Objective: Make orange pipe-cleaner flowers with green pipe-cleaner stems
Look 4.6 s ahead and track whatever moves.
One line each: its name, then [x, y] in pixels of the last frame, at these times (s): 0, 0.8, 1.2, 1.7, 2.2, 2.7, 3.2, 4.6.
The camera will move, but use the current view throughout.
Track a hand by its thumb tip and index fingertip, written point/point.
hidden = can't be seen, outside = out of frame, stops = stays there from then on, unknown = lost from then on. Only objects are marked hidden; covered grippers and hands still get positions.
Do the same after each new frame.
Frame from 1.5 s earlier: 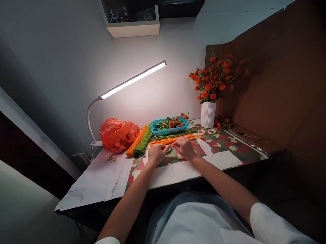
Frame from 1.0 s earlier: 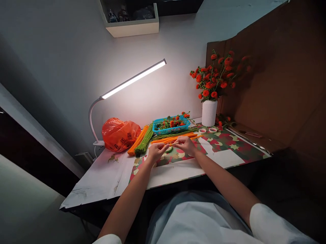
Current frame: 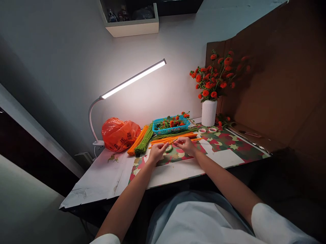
right hand: [173, 143]/[174, 146] [174, 141]/[176, 145] [174, 142]/[178, 146] [174, 140]/[176, 144] [176, 141]/[177, 145] [175, 141]/[176, 145] [178, 137]/[179, 139] [176, 140]/[176, 140]

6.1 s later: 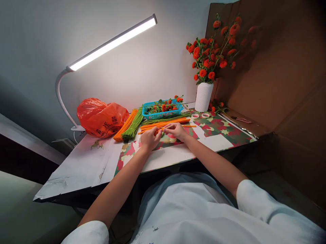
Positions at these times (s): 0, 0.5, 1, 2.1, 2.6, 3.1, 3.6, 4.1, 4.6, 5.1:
left hand: [161, 130]/[159, 134] [158, 130]/[161, 135] [160, 133]/[157, 140] [156, 129]/[155, 137] [157, 132]/[153, 139] [157, 129]/[153, 137] [156, 129]/[152, 138] [157, 131]/[152, 139] [155, 127]/[153, 137] [156, 130]/[151, 139]
right hand: [162, 131]/[163, 130] [160, 136]/[161, 135] [163, 134]/[164, 135] [159, 135]/[158, 136] [162, 132]/[164, 133] [161, 133]/[160, 133] [160, 136]/[158, 135] [163, 129]/[166, 131] [162, 131]/[160, 132] [163, 130]/[165, 132]

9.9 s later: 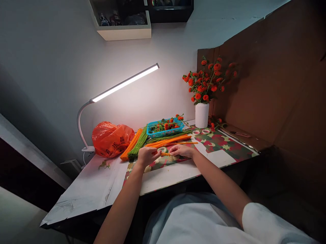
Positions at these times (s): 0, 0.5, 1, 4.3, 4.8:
orange pipe cleaner coiled on a thin stick: [165, 155] [166, 154] [168, 154] [172, 142] [169, 137]
right hand: [170, 155]/[170, 155] [169, 154]/[170, 152] [173, 157]/[170, 152] [175, 140]/[177, 141] [180, 133]/[183, 135]

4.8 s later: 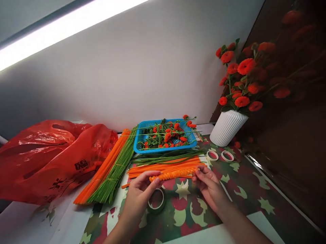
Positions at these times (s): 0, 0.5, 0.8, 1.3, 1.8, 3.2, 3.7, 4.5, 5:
orange pipe cleaner coiled on a thin stick: [173, 175] [163, 180] [170, 185] [173, 187] [177, 197] [176, 193] [176, 193] [176, 191] [175, 190]
left hand: [159, 179]/[158, 172] [145, 170]/[148, 171] [165, 181]/[166, 185] [168, 178]/[168, 185] [162, 175]/[166, 174] [179, 195]/[182, 197] [178, 194]/[181, 196] [178, 192]/[178, 199] [177, 192]/[177, 203]
right hand: [196, 172]/[197, 170] [182, 190]/[184, 188] [178, 196]/[180, 192] [178, 195]/[181, 193] [181, 192]/[174, 209] [183, 198]/[183, 211] [181, 196]/[180, 211] [180, 193]/[179, 204] [181, 194]/[179, 207]

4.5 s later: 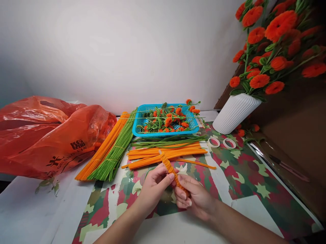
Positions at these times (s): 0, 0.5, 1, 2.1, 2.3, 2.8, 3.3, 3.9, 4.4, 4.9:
orange pipe cleaner coiled on a thin stick: [174, 174] [173, 172] [172, 173] [172, 173] [172, 175] [170, 175] [167, 173] [171, 167] [170, 171] [168, 171]
left hand: [176, 174]/[176, 180] [175, 174]/[175, 183] [176, 176]/[177, 181] [175, 177]/[182, 172] [177, 180]/[183, 179] [178, 178]/[176, 187] [177, 176]/[172, 180] [176, 175]/[179, 165] [175, 178]/[178, 173] [177, 175]/[175, 177]
right hand: [178, 175]/[176, 184] [179, 176]/[176, 187] [179, 178]/[177, 191] [178, 182]/[179, 191] [177, 183]/[180, 194] [179, 177]/[176, 194] [175, 184]/[174, 194] [181, 178]/[185, 191] [180, 182]/[186, 196] [178, 180]/[179, 196]

